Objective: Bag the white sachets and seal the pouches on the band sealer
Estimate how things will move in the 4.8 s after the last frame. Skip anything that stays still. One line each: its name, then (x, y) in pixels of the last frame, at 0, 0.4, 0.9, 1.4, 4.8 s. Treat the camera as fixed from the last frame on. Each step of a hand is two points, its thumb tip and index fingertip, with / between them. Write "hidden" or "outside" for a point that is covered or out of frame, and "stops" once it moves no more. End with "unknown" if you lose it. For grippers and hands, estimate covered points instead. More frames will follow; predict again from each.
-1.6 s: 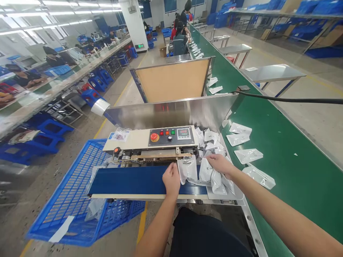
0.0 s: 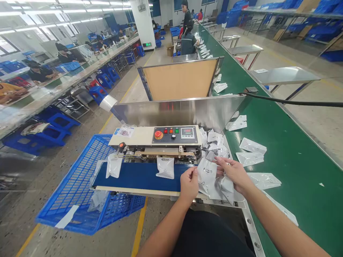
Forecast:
bunch of white pouches: (225, 187) (236, 190) (216, 184) (211, 179) hidden
white pouch: (206, 175) (210, 172) (179, 167) (155, 166) hidden
left hand: (198, 169)/(202, 168) (200, 163)/(202, 167) (188, 172)/(186, 168) (201, 168)/(204, 176) (171, 173)/(172, 173)
right hand: (213, 158)/(212, 161) (213, 163)/(220, 169) (204, 156)/(205, 162) (211, 169)/(210, 172) unknown

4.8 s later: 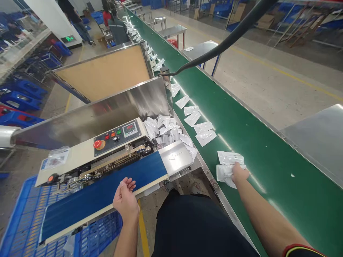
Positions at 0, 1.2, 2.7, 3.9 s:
bunch of white pouches: hidden (179, 163) (168, 167) hidden
white pouch: hidden (159, 159) (78, 199) hidden
white pouch: hidden hidden (152, 161) (85, 195)
left hand: (124, 180)/(129, 179) (153, 154)/(158, 158) (142, 156)/(148, 164) (149, 152)/(154, 161)

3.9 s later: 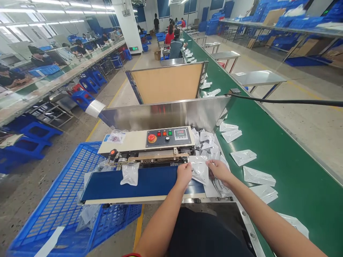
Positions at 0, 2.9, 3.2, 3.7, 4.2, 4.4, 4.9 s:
bunch of white pouches: hidden outside outside outside outside (305, 240) (229, 189)
left hand: (193, 159)/(192, 170) (226, 175)/(219, 173) (221, 177)/(217, 176) (199, 172)/(197, 172) (200, 167)/(197, 166) (200, 174)/(199, 173) (204, 167)/(206, 176)

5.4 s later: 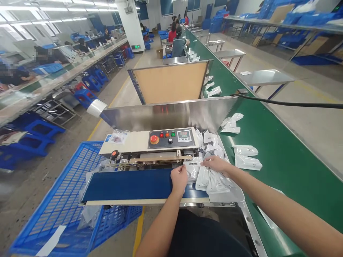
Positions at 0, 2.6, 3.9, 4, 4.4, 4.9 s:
left hand: (186, 162)/(188, 171) (202, 179)/(203, 177) (221, 173)/(216, 170) (239, 175)/(232, 172) (258, 188)/(248, 184) (221, 179)/(216, 177)

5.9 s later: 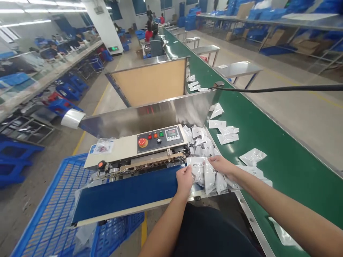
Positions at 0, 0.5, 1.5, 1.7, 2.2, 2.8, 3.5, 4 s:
bunch of white pouches: (217, 180) (207, 180) (211, 182) (212, 182) (221, 170) (223, 175) (212, 185) hidden
white pouch: (197, 171) (163, 178) (103, 196) (103, 196) (103, 196) hidden hidden hidden
white pouch: hidden hidden (173, 170) (163, 176) (163, 176) (163, 176) hidden hidden
white pouch: hidden hidden hidden (195, 169) (204, 159) (200, 167) (160, 177) (160, 177)
left hand: (193, 163)/(191, 176) (179, 175)/(175, 171) (180, 177)/(177, 171) (190, 172)/(193, 170) (184, 162)/(187, 171) (193, 161)/(196, 169) (193, 175)/(194, 174) (189, 164)/(191, 170)
right hand: (201, 163)/(209, 166) (191, 160)/(195, 166) unknown

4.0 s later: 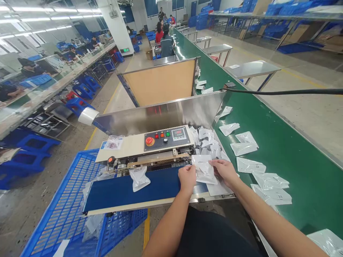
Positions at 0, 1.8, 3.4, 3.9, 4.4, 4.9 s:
white pouch: hidden (283, 188) (287, 216) (270, 214) (284, 237) outside
left hand: (194, 165)/(196, 171) (242, 188)/(236, 186) (296, 230)/(292, 221) (315, 242)/(305, 229) (299, 233)/(294, 236) (316, 254)/(312, 256)
right hand: (206, 160)/(210, 165) outside outside outside outside outside

